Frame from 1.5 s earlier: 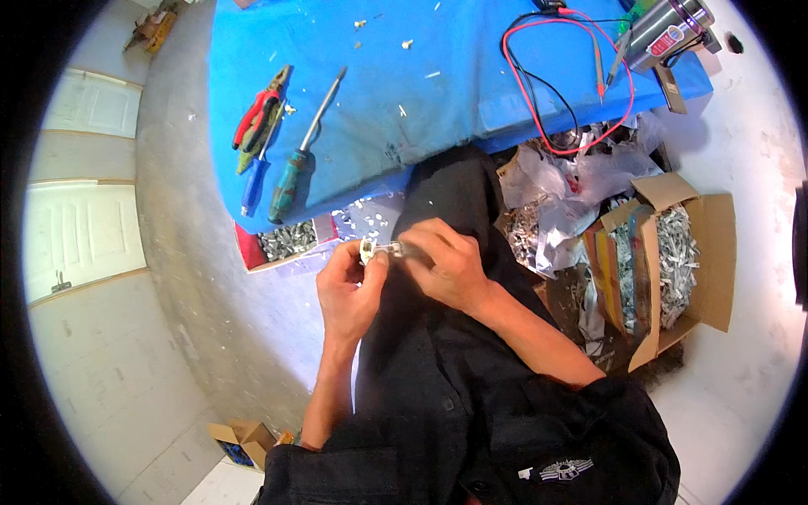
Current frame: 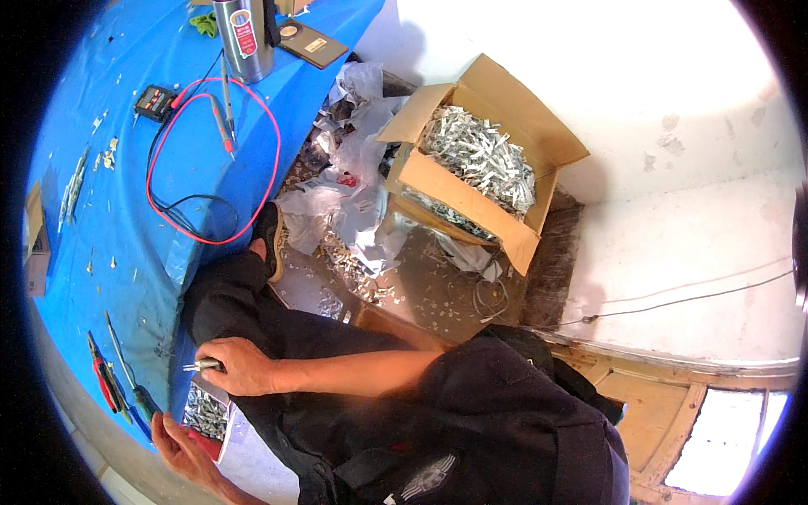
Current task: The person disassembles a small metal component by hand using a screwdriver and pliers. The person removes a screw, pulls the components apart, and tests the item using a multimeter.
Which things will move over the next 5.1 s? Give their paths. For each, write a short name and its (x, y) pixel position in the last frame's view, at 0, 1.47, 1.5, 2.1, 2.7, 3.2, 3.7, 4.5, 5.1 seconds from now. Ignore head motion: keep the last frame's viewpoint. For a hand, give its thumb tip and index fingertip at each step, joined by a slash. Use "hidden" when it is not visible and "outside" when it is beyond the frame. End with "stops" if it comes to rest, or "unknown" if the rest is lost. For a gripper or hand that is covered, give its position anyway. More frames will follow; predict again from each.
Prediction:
teal-handled screwdriver: (138, 391) (137, 430) (137, 436) (128, 441) (108, 429) (88, 405) (87, 380) (81, 351) (81, 354)
small pronged metal component: (206, 365) (151, 335) (151, 335) (151, 336) (150, 337) (150, 338) hidden hidden hidden
left hand: (164, 420)/(155, 413) (156, 451)/(142, 447) (153, 455)/(140, 451) (138, 452)/(129, 454) (111, 429)/(105, 438) (84, 380)/(78, 398) (71, 370)/(74, 391) (115, 382)/(110, 379) unknown
right hand: (208, 374)/(203, 360) (159, 334)/(151, 327) (159, 335)/(152, 327) unknown

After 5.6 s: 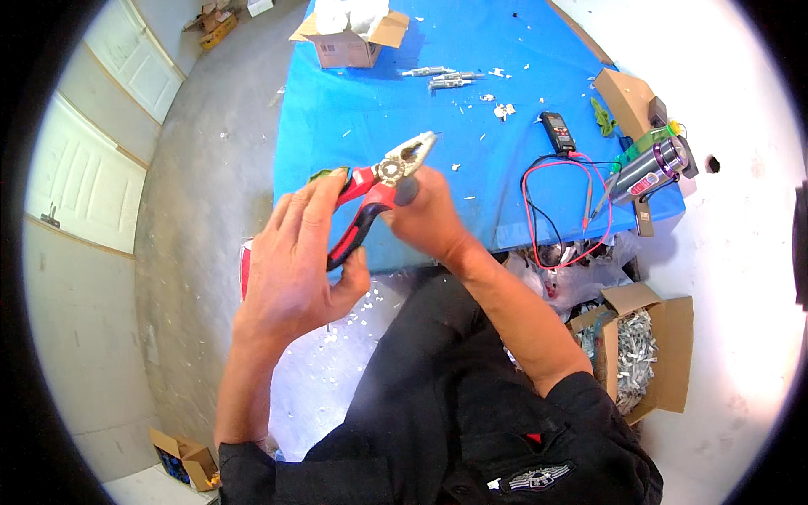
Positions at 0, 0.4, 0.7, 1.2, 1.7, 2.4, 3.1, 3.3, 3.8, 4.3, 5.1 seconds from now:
teal-handled screwdriver: (405, 191) (407, 187) (406, 190) (415, 179) (416, 179) (509, 180) (517, 191) (498, 180) (485, 178) stops
red and black pliers: (376, 187) (365, 188) (369, 190) hidden (159, 136) (312, 213) (368, 210) (373, 196) stops
small pronged metal component: hidden hidden hidden hidden hidden (429, 230) (429, 230) (429, 230) (425, 230) (426, 265) (437, 279)
left hand: (350, 249)/(339, 177) (332, 237)/(333, 180) (332, 234)/(334, 169) (94, 140)/(100, 114) (185, 164)/(167, 115) (318, 247)/(308, 229) (378, 235)/(346, 213) (378, 217)/(356, 188) (413, 237)/(408, 232) (412, 271)/(412, 265) (423, 286)/(420, 286)
right hand: (373, 194)/(370, 177) (372, 188)/(373, 172) (369, 188)/(375, 176) (376, 181)/(395, 185) (377, 181)/(394, 184) (463, 162)/(471, 170) (557, 175)/(524, 173) (518, 165)/(493, 174) (460, 191)/(451, 201) (432, 271)/(419, 274) (437, 286)/(430, 273)

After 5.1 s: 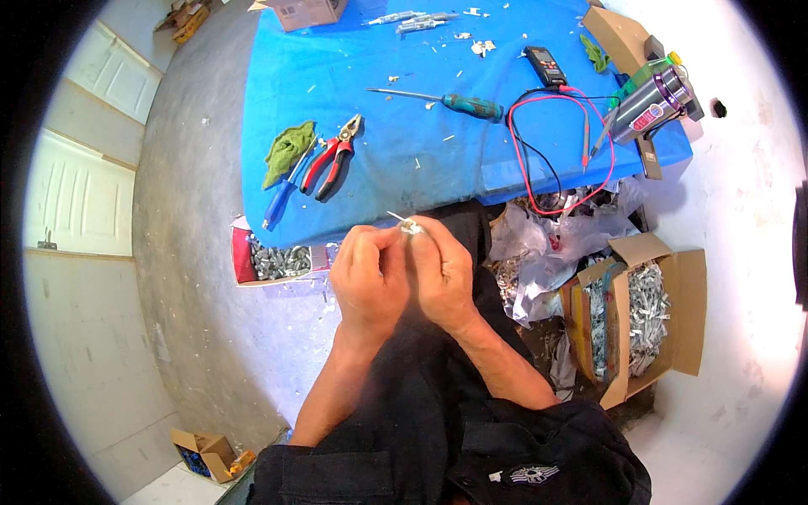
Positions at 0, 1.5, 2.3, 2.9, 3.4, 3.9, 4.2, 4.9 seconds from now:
red and black pliers: (335, 154) (365, 242) (387, 290) (389, 288) (382, 287) (384, 291) (376, 290) (385, 295)
small pronged metal component: (410, 227) (432, 237) (422, 254) (416, 261) (422, 258) (413, 267) stops
left hand: (397, 238)/(391, 237) (337, 265)/(364, 252) (393, 311)/(395, 291) (386, 311)/(378, 285) (383, 309)/(372, 285) (372, 309)/(369, 288) (360, 311)/(358, 282) (379, 317)/(366, 289)
right hand: (412, 237)/(405, 222) (433, 246)/(423, 230) (419, 271)/(416, 248) (412, 275)/(411, 254) (419, 270)/(416, 257) (411, 276)/(411, 266) (412, 275)/(414, 271) (421, 272)/(421, 270)

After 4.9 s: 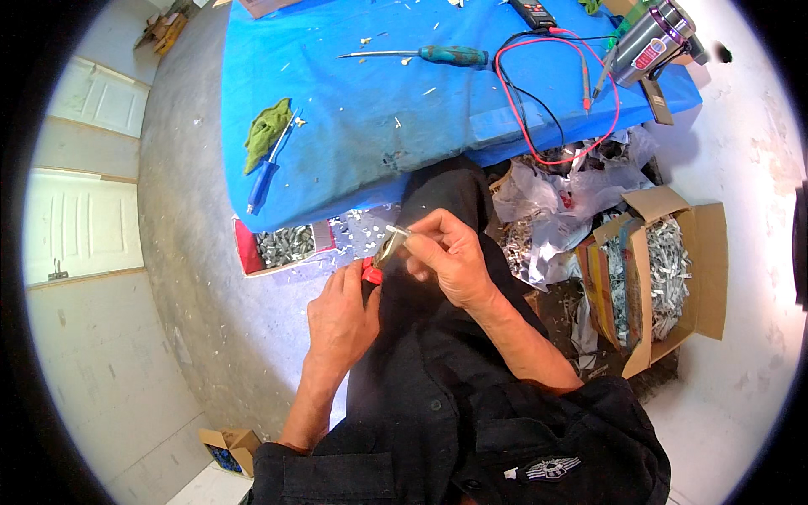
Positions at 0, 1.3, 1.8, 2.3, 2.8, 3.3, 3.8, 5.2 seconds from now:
red and black pliers: (375, 268) (356, 278) (339, 278) (341, 285) (341, 284) (343, 288) (347, 311) (389, 312)
small pronged metal component: (403, 234) (417, 226) (411, 246) (388, 252) (376, 260) (373, 274) (377, 289) (386, 271)
left hand: (375, 292)/(358, 264) (360, 296)/(352, 288) (341, 295)/(327, 270) (347, 301)/(328, 267) (340, 306)/(323, 269) (334, 306)/(324, 276) (353, 330)/(349, 325) (402, 338)/(409, 336)
right hand: (411, 238)/(412, 236) (404, 245)/(412, 263) (415, 236)/(389, 262) (391, 261)/(376, 267) (378, 272)/(374, 279) (374, 284)/(380, 290) (385, 301)/(389, 287) (380, 283)/(381, 262)

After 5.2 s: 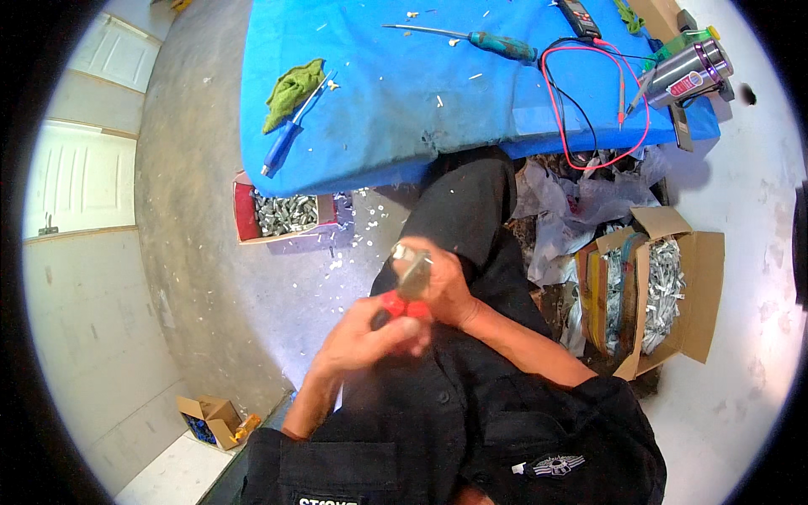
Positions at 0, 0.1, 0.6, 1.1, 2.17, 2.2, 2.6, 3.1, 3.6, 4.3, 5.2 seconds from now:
red and black pliers: (408, 297) (379, 281) (351, 262) (363, 262) (364, 273) (363, 274) (366, 270) (349, 271) (347, 258) (336, 161) (357, 115)
small pronged metal component: (404, 252) (420, 239) (410, 236) (407, 236) (400, 244) (400, 244) (404, 245) (411, 239) (425, 225) (448, 170) (483, 108)
left hand: (420, 325)/(425, 323) (390, 306)/(395, 299) (347, 287)/(333, 251) (352, 287)/(342, 245) (353, 295)/(345, 270) (354, 295)/(346, 271) (356, 289)/(352, 271) (355, 289)/(345, 281) (358, 276)/(349, 268) (338, 184)/(317, 158) (385, 95)/(375, 68)
right hand: (397, 264)/(400, 243) (411, 248)/(413, 226) (410, 249)/(403, 227) (404, 252)/(400, 229) (400, 258)/(394, 236) (400, 259)/(393, 236) (401, 256)/(397, 232) (406, 251)/(406, 228) (420, 230)/(417, 219) (459, 175)/(439, 163) (480, 113)/(466, 104)

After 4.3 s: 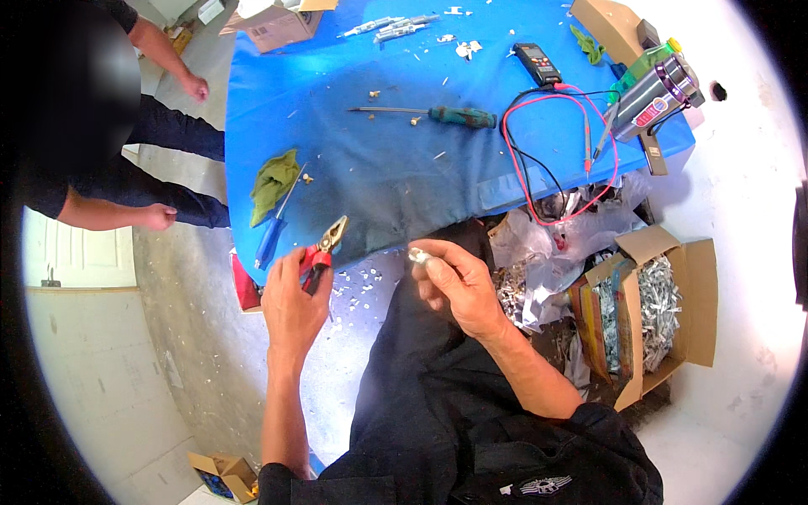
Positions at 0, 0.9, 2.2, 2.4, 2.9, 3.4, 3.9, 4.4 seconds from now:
teal-handled screwdriver: (438, 114) (438, 114) (293, 167) (305, 169) (318, 170) (333, 188) (341, 175) (322, 161)
red and black pliers: (321, 254) (333, 213) stops
small pronged metal component: (420, 256) (448, 191) (419, 207) stops
left hand: (325, 273)/(304, 251) (357, 188)/(344, 162) (300, 172)/(271, 138) (319, 176)/(285, 143) (335, 179)/(303, 145) (364, 193)/(321, 161) (375, 180)/(336, 156) (351, 167)/(321, 154)
right hand: (430, 262)/(412, 249) (445, 198)/(433, 188) (420, 219)/(417, 198) stops

